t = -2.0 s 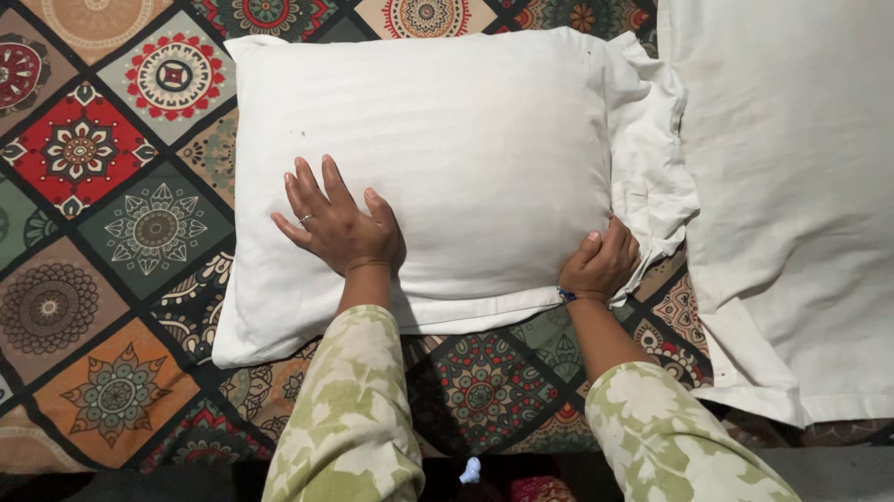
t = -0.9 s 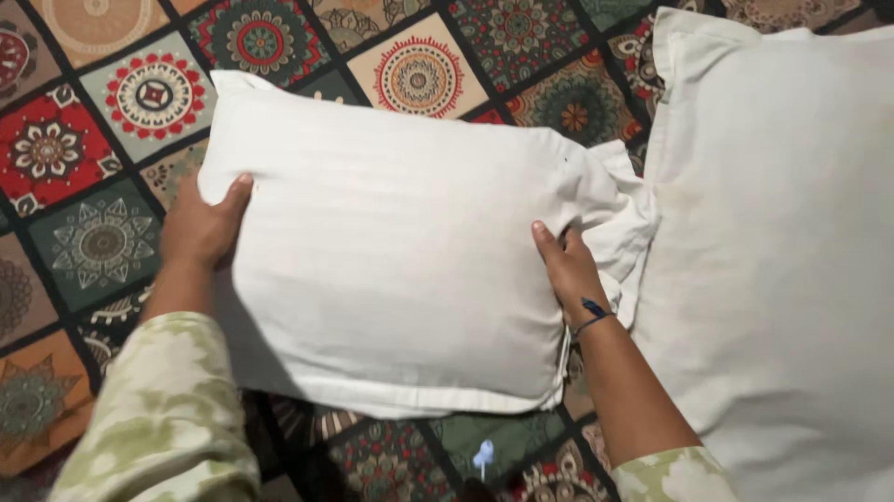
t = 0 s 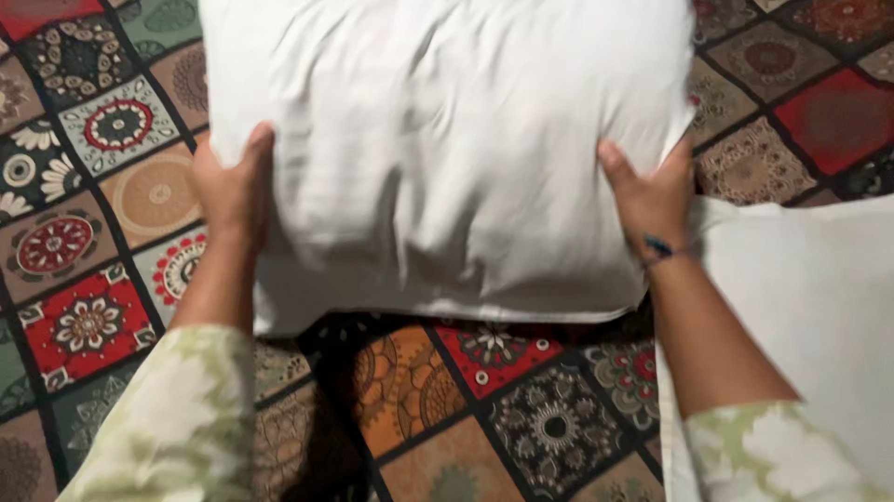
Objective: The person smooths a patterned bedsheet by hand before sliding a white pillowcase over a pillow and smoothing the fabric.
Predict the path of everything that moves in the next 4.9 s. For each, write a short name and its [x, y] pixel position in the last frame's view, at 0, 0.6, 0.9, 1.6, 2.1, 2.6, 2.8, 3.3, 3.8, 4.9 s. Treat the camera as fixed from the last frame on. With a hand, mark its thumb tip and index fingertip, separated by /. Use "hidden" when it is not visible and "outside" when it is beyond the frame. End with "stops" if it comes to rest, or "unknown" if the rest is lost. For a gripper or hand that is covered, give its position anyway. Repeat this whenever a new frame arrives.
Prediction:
pillow in white pillowcase: [447, 146] [468, 120] [465, 121] [462, 122] [461, 117] [460, 114] [456, 118] [456, 117] [455, 118] [458, 125]
left hand: [266, 132]/[247, 125] [413, 215]/[335, 149] [414, 214]/[336, 148] [417, 213]/[341, 146] [417, 211]/[344, 147] [413, 207]/[339, 144] [413, 209]/[337, 148] [411, 212]/[334, 158] [409, 214]/[331, 161] [478, 103]/[458, 64]
right hand: [600, 147]/[659, 114] [542, 164]/[598, 134] [549, 166]/[604, 138] [559, 168]/[594, 143] [559, 166]/[589, 137] [553, 169]/[583, 140] [552, 169]/[584, 140] [552, 171]/[580, 143] [548, 172]/[576, 143] [479, 142]/[487, 99]

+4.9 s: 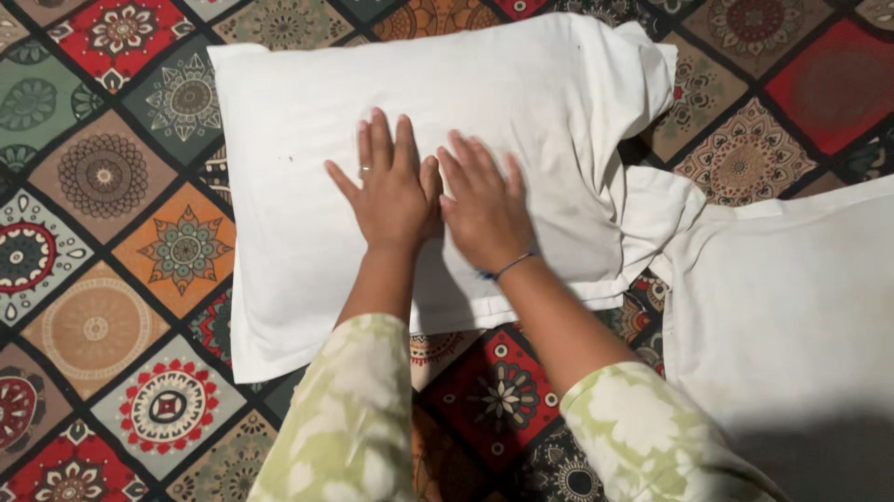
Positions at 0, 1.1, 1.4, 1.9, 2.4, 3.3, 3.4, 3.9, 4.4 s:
pillow in white pillowcase: [416, 188] [411, 167] [414, 170] [417, 167] [407, 158] [413, 148] [416, 154] [419, 168] [416, 170]
left hand: [433, 157]/[400, 112] [361, 113]/[294, 83] [359, 109]/[295, 85] [353, 99]/[285, 68] [311, 74]/[267, 56] [352, 60]/[314, 55] [351, 62]/[308, 56] [346, 55]/[309, 50] [315, 107]/[264, 84]
right hand: [444, 203]/[444, 152] [483, 71]/[515, 37] [486, 75]/[514, 41] [487, 82]/[515, 43] [488, 84]/[513, 44] [486, 89]/[513, 46] [488, 93]/[514, 49] [493, 83]/[519, 46] [446, 74]/[469, 25]

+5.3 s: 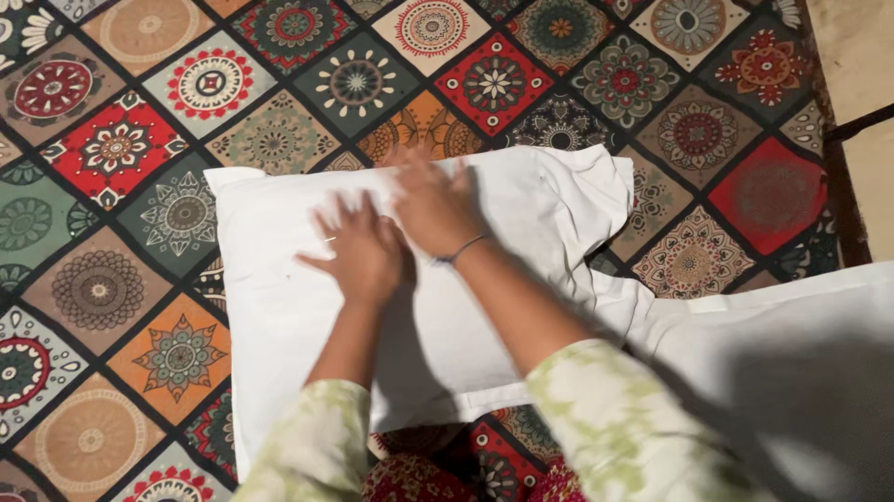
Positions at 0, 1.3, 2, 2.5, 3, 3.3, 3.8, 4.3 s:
pillow in white pillowcase: [405, 293] [404, 286] [401, 282] [412, 286] [538, 21] outside [562, 2] outside
left hand: [374, 222]/[342, 191] [336, 274]/[300, 245] [255, 337]/[242, 334] [231, 287]/[232, 323] [361, 33]/[339, 26] [466, 8]/outside [501, 38]/[411, 1] [509, 35]/[419, 1]
right hand: [402, 202]/[395, 163] [424, 243]/[436, 202] [483, 234]/[537, 205] [536, 212]/[545, 223] outside/[740, 4] outside [652, 26]/[702, 7] [644, 15]/outside

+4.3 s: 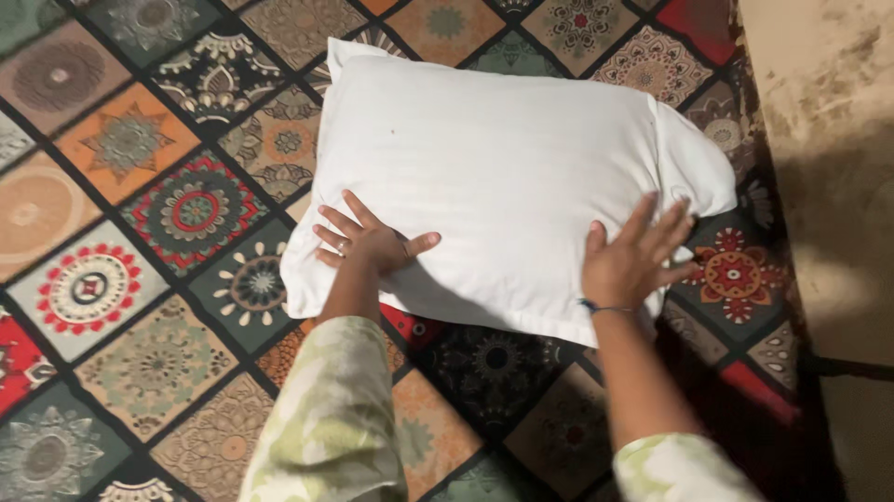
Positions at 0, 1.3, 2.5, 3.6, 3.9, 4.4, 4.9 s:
pillow in white pillowcase: [492, 192] [498, 180] [499, 177] [482, 175] [485, 173] stops
left hand: [442, 239]/[342, 193] [414, 239]/[331, 200] [359, 174]/[302, 182] [429, 141]/[376, 112] [432, 142]/[383, 108] [430, 149]/[385, 119] [418, 150]/[371, 124]
right hand: [597, 221]/[649, 188] [577, 170]/[612, 166] [579, 163]/[613, 160] [520, 160]/[552, 116] [555, 146]/[580, 114] [562, 166]/[592, 127] [558, 131]/[584, 92]

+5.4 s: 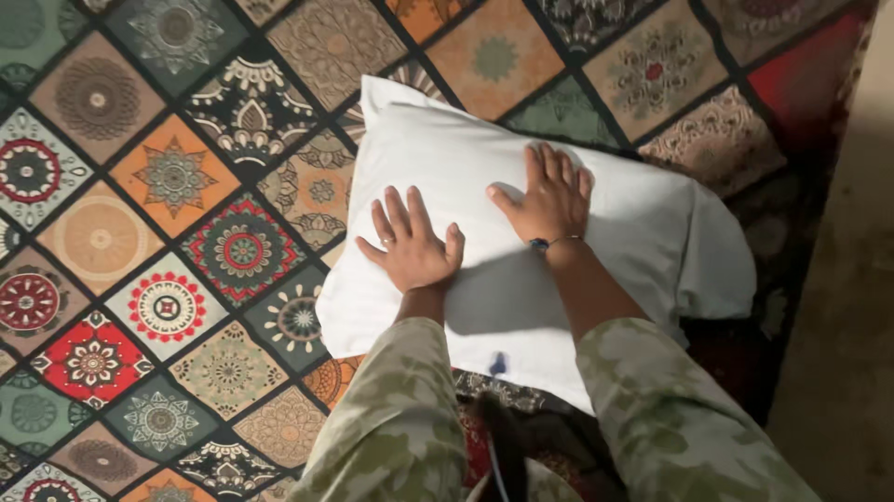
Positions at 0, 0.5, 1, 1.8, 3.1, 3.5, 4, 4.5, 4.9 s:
pillow in white pillowcase: [506, 251] [504, 257] [504, 265] [520, 306] [609, 475] [599, 480] outside [591, 499] outside
left hand: [452, 222]/[411, 189] [452, 223]/[408, 186] [443, 276]/[371, 278] [417, 317]/[393, 319] [491, 500]/[487, 482] [494, 490]/[494, 486] outside outside outside
right hand: [487, 190]/[527, 145] [570, 158]/[598, 146] [627, 221]/[668, 199] [612, 216]/[635, 224] outside outside outside outside outside

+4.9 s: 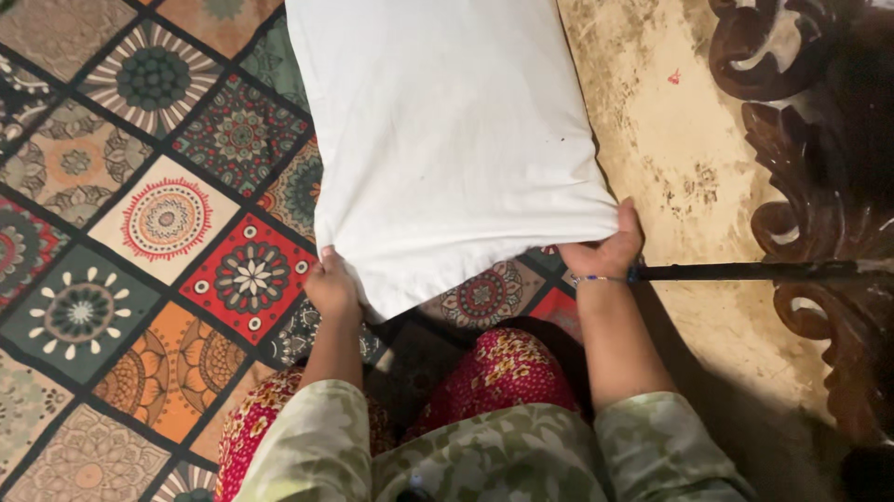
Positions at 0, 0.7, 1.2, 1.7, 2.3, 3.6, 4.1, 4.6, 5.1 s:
pillow in white pillowcase: [440, 84] [435, 111] [431, 98] [435, 97] [443, 96] [427, 63] [419, 61] [416, 55] [410, 39]
left hand: [327, 248]/[344, 259] [369, 293]/[353, 275] [363, 308]/[366, 283] [446, 267]/[422, 219] [462, 219]/[435, 178] [395, 156]/[346, 132] [392, 151]/[346, 124] [387, 144]/[341, 120] [372, 94]/[338, 69]
right hand: [630, 196]/[590, 175] [628, 238]/[643, 232] [597, 245]/[601, 247] [453, 255]/[438, 217] [467, 213]/[474, 167] [497, 108]/[537, 66] [492, 104]/[534, 61] [496, 103]/[528, 57] [457, 54]/outside

